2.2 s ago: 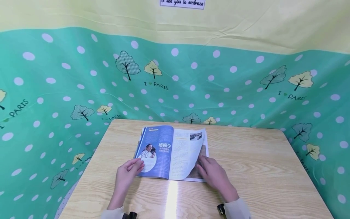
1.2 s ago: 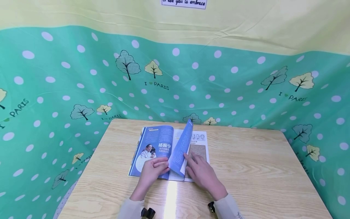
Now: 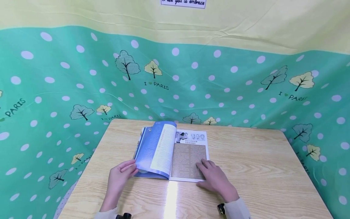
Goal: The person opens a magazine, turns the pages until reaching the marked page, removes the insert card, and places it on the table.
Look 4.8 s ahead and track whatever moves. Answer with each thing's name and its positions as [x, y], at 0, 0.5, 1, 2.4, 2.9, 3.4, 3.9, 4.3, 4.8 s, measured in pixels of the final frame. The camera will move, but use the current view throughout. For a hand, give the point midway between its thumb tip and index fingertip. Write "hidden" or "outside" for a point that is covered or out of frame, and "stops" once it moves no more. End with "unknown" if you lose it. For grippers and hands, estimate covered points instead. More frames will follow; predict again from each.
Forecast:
left hand: [132, 165] [129, 167] [126, 168] [159, 159] [162, 160] [151, 159] [135, 164] [129, 166] [127, 168]
right hand: [195, 175] [196, 175] [199, 167] [185, 163] [183, 164] [187, 169] [195, 174] [196, 174] [201, 167]

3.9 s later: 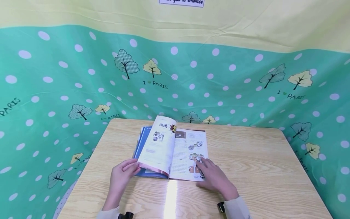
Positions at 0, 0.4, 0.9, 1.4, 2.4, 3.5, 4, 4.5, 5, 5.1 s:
left hand: [134, 164] [128, 166] [127, 167] [126, 165] [167, 163] [134, 162] [127, 165] [126, 168] [126, 162] [127, 162]
right hand: [194, 173] [195, 173] [200, 166] [200, 163] [181, 161] [191, 170] [192, 173] [194, 171] [201, 160] [201, 161]

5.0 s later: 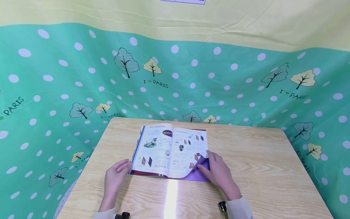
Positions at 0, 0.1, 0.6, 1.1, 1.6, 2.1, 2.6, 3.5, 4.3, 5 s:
left hand: [126, 162] [127, 161] [136, 159] [149, 157] [160, 161] [155, 161] [135, 162] [126, 167] [126, 167] [133, 164]
right hand: [201, 160] [201, 161] [196, 161] [184, 160] [180, 162] [184, 164] [191, 172] [193, 170] [202, 160] [199, 160]

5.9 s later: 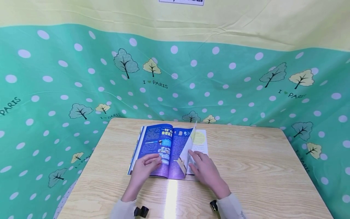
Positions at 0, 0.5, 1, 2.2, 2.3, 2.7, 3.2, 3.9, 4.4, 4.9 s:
left hand: [157, 159] [166, 160] [167, 162] [133, 164] [131, 164] [127, 166] [125, 168] [125, 168] [123, 166] [132, 163]
right hand: [187, 158] [184, 159] [183, 159] [191, 172] [191, 172] [192, 173] [192, 172] [199, 161] [201, 164] [196, 158]

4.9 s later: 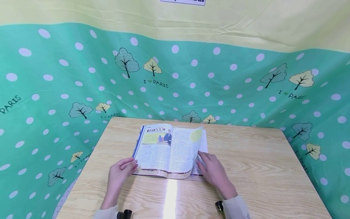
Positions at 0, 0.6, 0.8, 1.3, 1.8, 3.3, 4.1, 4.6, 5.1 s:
left hand: [132, 162] [153, 159] [158, 159] [163, 160] [160, 160] [125, 165] [125, 166] [125, 165] [127, 164]
right hand: [196, 158] [186, 156] [183, 156] [180, 157] [182, 158] [193, 172] [196, 169] [200, 162] [201, 160]

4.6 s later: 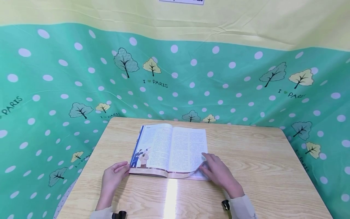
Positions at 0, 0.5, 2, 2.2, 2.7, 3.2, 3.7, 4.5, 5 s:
left hand: [125, 165] [127, 164] [164, 161] [165, 161] [163, 161] [150, 159] [136, 163] [128, 166] [124, 168]
right hand: [200, 161] [201, 159] [180, 156] [180, 157] [183, 156] [189, 154] [191, 152] stops

